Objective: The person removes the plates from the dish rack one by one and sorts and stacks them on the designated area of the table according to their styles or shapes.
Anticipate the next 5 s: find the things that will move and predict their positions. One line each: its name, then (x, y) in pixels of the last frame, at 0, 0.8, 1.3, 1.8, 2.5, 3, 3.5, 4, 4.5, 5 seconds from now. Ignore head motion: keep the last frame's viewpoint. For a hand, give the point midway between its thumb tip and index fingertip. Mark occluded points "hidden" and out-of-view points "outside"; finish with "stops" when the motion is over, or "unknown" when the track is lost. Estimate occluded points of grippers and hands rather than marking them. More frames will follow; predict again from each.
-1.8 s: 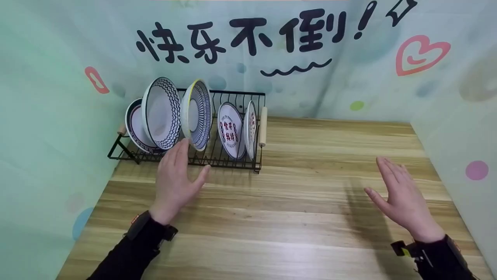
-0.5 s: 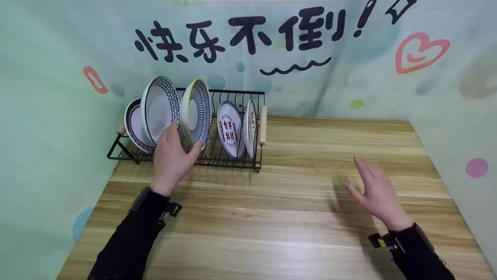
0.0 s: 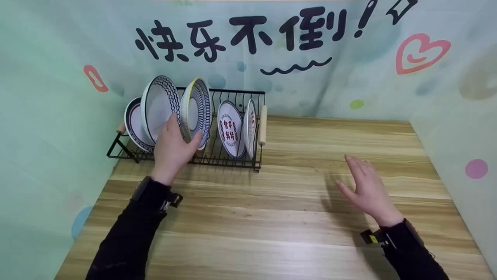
blue-striped plate with yellow rim: (196, 113) (196, 113) (196, 113) (196, 113) (194, 112) (185, 105) (184, 94) (190, 88) (209, 97) (233, 116)
left hand: (187, 118) (190, 117) (187, 120) (184, 120) (178, 118) (168, 113) (166, 108) (172, 107) (189, 115) (208, 124)
right hand: (341, 164) (325, 158) (317, 157) (310, 155) (304, 155) (301, 153) (303, 150) (306, 146) (308, 141) (308, 141)

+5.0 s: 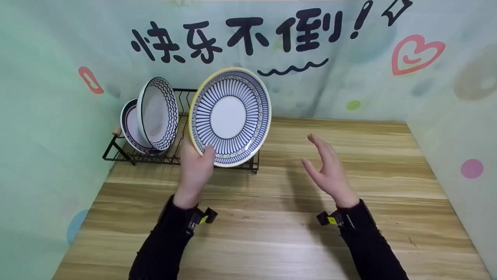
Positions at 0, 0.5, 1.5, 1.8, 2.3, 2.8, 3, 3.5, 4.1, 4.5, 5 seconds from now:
blue-striped plate with yellow rim: (230, 117) (254, 133) (277, 151) (278, 152) (281, 154) (290, 157) (294, 157) (310, 158) (324, 158) (333, 159) (346, 159)
left hand: (205, 126) (228, 140) (246, 152) (248, 152) (255, 151) (259, 155) (258, 157) (248, 159) (236, 160) (228, 157) (209, 150)
right hand: (306, 142) (306, 140) (305, 144) (306, 148) (312, 148) (323, 152) (326, 151) (340, 153) (353, 154) (360, 158) (373, 160)

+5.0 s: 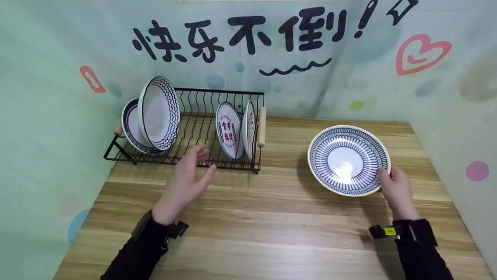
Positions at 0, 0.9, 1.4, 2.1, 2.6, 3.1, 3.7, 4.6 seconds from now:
blue-striped plate with yellow rim: (349, 160) (374, 160) (379, 160) stops
left hand: (210, 150) (176, 141) (161, 136) (147, 131) (142, 126) (140, 124) (139, 117) (140, 116)
right hand: (376, 162) (399, 168) (403, 173) (405, 172) unknown

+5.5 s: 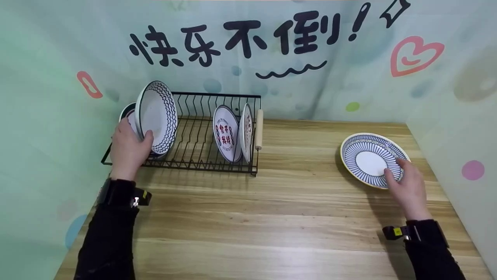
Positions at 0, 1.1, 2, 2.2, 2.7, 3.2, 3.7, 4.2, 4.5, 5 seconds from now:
white plate with black wavy border: (157, 117) (157, 117) (157, 117) (158, 117) (156, 118) (153, 121) (148, 116) (151, 106) (152, 102) (155, 96)
left hand: (137, 118) (140, 117) (138, 125) (139, 126) (138, 127) (133, 130) (129, 128) (129, 122) (130, 118) (135, 115)
right hand: (391, 158) (373, 158) (364, 157) (361, 157) (349, 156) (343, 157) (338, 157) (336, 157) (335, 156) (330, 153)

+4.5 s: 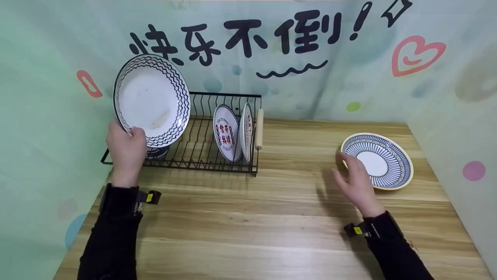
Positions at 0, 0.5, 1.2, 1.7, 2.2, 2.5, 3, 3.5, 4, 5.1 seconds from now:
white plate with black wavy border: (152, 101) (154, 96) (175, 100) (191, 107) (213, 117) (229, 126) (246, 136) (259, 144) (271, 152) (284, 158)
left hand: (130, 118) (135, 114) (153, 116) (169, 122) (189, 130) (204, 137) (220, 145) (231, 149) (242, 153) (255, 156)
right hand: (335, 156) (331, 153) (329, 151) (326, 150) (324, 149) (321, 148) (315, 148) (310, 148) (309, 148) (320, 150)

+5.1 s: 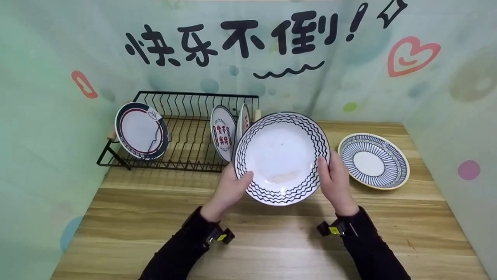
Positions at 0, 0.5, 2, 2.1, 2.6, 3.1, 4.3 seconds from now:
white plate with black wavy border: (282, 159) (289, 159) (318, 155) (320, 156) (331, 156) (341, 157) (370, 160)
left hand: (253, 157) (256, 157) (230, 153) (228, 152) (217, 148) (209, 145) (193, 141)
right hand: (318, 151) (325, 149) (352, 152) (354, 152) (364, 155) (372, 158) (401, 170)

